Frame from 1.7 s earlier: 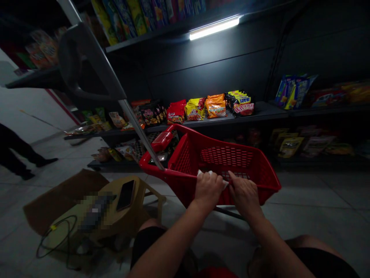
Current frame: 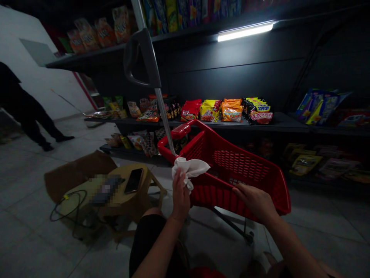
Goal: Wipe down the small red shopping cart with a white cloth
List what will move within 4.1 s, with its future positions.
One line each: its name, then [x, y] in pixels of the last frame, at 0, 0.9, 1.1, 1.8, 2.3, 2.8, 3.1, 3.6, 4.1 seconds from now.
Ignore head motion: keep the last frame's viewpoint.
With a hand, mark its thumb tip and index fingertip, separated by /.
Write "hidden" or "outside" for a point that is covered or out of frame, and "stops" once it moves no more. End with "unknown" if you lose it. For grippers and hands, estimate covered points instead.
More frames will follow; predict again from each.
white cloth: [188, 169] [186, 159] [190, 172] [194, 168] [196, 173] [201, 182] [197, 176] [189, 187] hidden
left hand: [187, 182]/[185, 170] [193, 162]/[186, 152] [191, 173]/[183, 165] [194, 168]/[184, 160] [206, 178]/[200, 167] [201, 183]/[204, 178] [200, 179]/[192, 171] [184, 187]/[185, 185] unknown
right hand: [235, 189]/[238, 192] [234, 184]/[238, 188] [235, 184]/[240, 188] [239, 186]/[244, 188] [240, 187]/[245, 189] [241, 188]/[244, 190] [240, 190]/[243, 191] stops

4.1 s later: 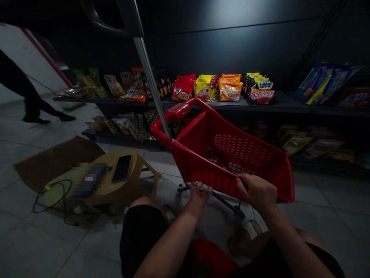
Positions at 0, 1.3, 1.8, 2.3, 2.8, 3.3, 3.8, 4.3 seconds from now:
small red shopping cart: [224, 154] [230, 156] [236, 161] [236, 163] [231, 163] [219, 155] [212, 156] [213, 156]
white cloth: hidden [224, 184] [197, 146] [193, 124] [184, 139] [220, 164] [220, 182] [237, 189]
right hand: [238, 179]/[240, 179] [243, 179]/[243, 180] [246, 186]/[248, 190] [244, 187]/[245, 189] [245, 184]/[247, 186] [239, 181]/[236, 178] [267, 182]/[263, 188] [271, 179]/[266, 186]

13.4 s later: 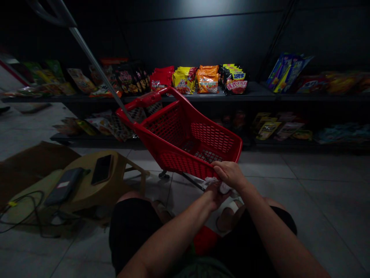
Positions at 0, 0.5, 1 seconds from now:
white cloth: [219, 188] [213, 178] [230, 163]
left hand: [225, 181]/[226, 181] [218, 174]/[222, 174] [203, 148]/[205, 146]
right hand: [213, 166]/[212, 168] [217, 171]/[211, 158] [234, 173]/[231, 162]

